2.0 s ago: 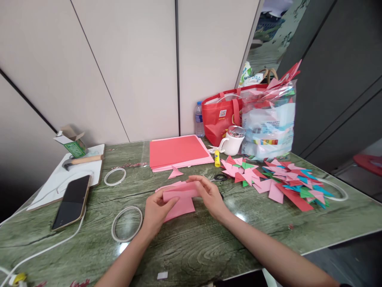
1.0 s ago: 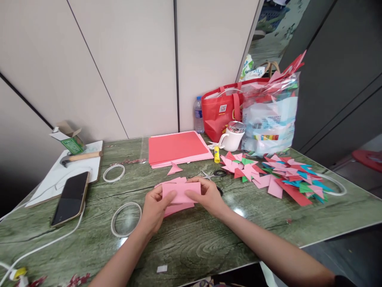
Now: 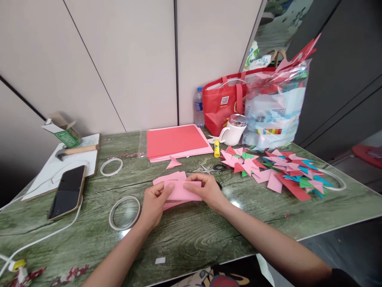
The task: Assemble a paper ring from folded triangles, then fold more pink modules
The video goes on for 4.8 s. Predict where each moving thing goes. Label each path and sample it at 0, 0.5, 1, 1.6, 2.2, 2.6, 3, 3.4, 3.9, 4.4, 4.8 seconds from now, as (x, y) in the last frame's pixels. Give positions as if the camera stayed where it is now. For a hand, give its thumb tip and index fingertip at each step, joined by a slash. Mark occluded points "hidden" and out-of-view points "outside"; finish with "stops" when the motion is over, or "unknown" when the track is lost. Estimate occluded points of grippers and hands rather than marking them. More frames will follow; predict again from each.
left hand: (176, 187)/(179, 184) (175, 186)/(179, 185) (176, 187)/(179, 183) (175, 187)/(178, 184) (177, 189)/(179, 191) (177, 190)/(178, 193) (177, 189)/(177, 194) (176, 189)/(177, 194) (176, 189)/(175, 197) (175, 189)/(175, 196) (182, 197)/(181, 187)

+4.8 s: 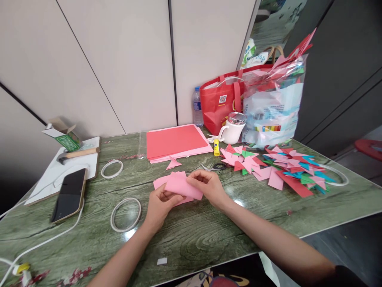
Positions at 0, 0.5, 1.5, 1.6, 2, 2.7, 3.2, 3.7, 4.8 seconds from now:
pink paper square: (183, 187) (181, 189) (183, 187) (183, 188) (185, 188) (189, 194) (185, 187) (185, 186) (181, 184)
left hand: (182, 196)/(181, 187) (184, 195)/(185, 200) (178, 189)/(179, 188) (177, 187)/(178, 182) (183, 195)/(183, 187) (183, 197)/(182, 175) (180, 194)/(183, 186) (180, 194)/(183, 185) (176, 190)/(178, 180)
right hand: (187, 181)/(188, 183) (185, 184)/(187, 186) (185, 183)/(188, 184) (185, 183)/(188, 184) (187, 183)/(189, 185) (187, 186)/(190, 187) (186, 195)/(185, 174) (186, 195)/(186, 182) (188, 194)/(190, 182)

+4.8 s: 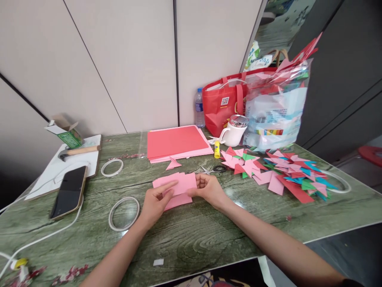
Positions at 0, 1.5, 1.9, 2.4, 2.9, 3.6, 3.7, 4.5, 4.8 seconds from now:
left hand: (175, 191)/(177, 181) (171, 186)/(167, 172) (174, 191)/(174, 176) (174, 191)/(174, 177) (176, 197)/(184, 193) (179, 199)/(183, 192) (180, 197)/(183, 193) (177, 192)/(166, 171) (179, 193)/(159, 169)
right hand: (187, 195)/(190, 184) (196, 172)/(183, 179) (189, 193)/(177, 186) (188, 190)/(180, 177) (191, 182)/(184, 175) (197, 172)/(189, 174) (196, 173)/(188, 177) (186, 195)/(180, 181) (184, 200)/(180, 182)

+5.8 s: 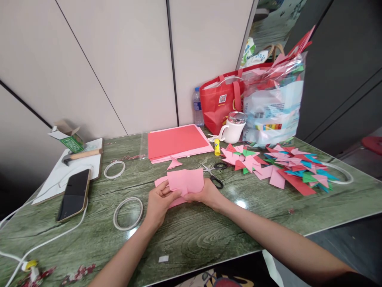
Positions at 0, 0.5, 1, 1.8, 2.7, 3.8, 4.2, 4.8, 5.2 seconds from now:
left hand: (182, 192)/(179, 179) (181, 190)/(178, 179) (181, 191)/(179, 181) (183, 193)/(183, 192) (183, 192)/(181, 190) (180, 189)/(180, 189) (175, 186)/(171, 173) (182, 190)/(182, 197) (174, 185)/(167, 185)
right hand: (184, 198)/(185, 192) (184, 198)/(185, 192) (185, 197)/(183, 189) (187, 196)/(186, 189) (189, 195)/(187, 188) (186, 194)/(186, 188) (187, 193)/(185, 185) (185, 192)/(186, 181) (188, 185)/(189, 181)

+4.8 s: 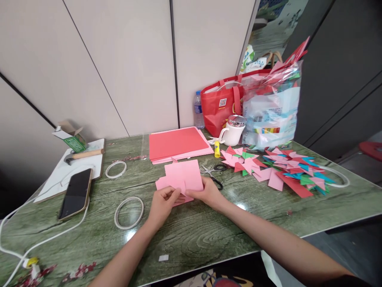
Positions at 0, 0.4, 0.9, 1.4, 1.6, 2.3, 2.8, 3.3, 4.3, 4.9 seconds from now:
left hand: (183, 190)/(183, 197) (175, 185)/(168, 185) (173, 186)/(169, 180) (172, 187)/(175, 178) (175, 188)/(177, 179) (184, 194)/(183, 183) (183, 193)/(182, 184) (183, 193)/(183, 185) (186, 195)/(183, 180) (187, 199)/(185, 180)
right hand: (186, 192)/(187, 182) (189, 185)/(190, 181) (188, 189)/(182, 188) (187, 197)/(182, 195) (184, 199)/(184, 195) (187, 190)/(198, 186) (185, 191)/(188, 189) (185, 191)/(184, 188) stops

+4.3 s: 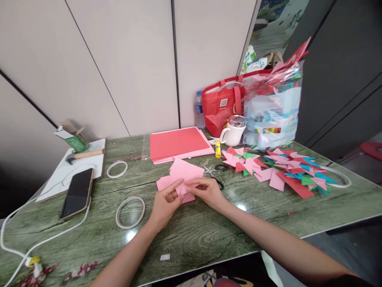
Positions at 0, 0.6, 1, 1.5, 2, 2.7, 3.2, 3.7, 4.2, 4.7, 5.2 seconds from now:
right hand: (187, 189)/(185, 185) (187, 189)/(185, 185) (186, 191)/(184, 187) (186, 191)/(185, 189) (186, 191)/(184, 188) (185, 190)/(185, 189) (186, 190)/(184, 188) (186, 190)/(185, 188) (189, 188)/(197, 170) (189, 188)/(192, 175) (186, 194)/(185, 180)

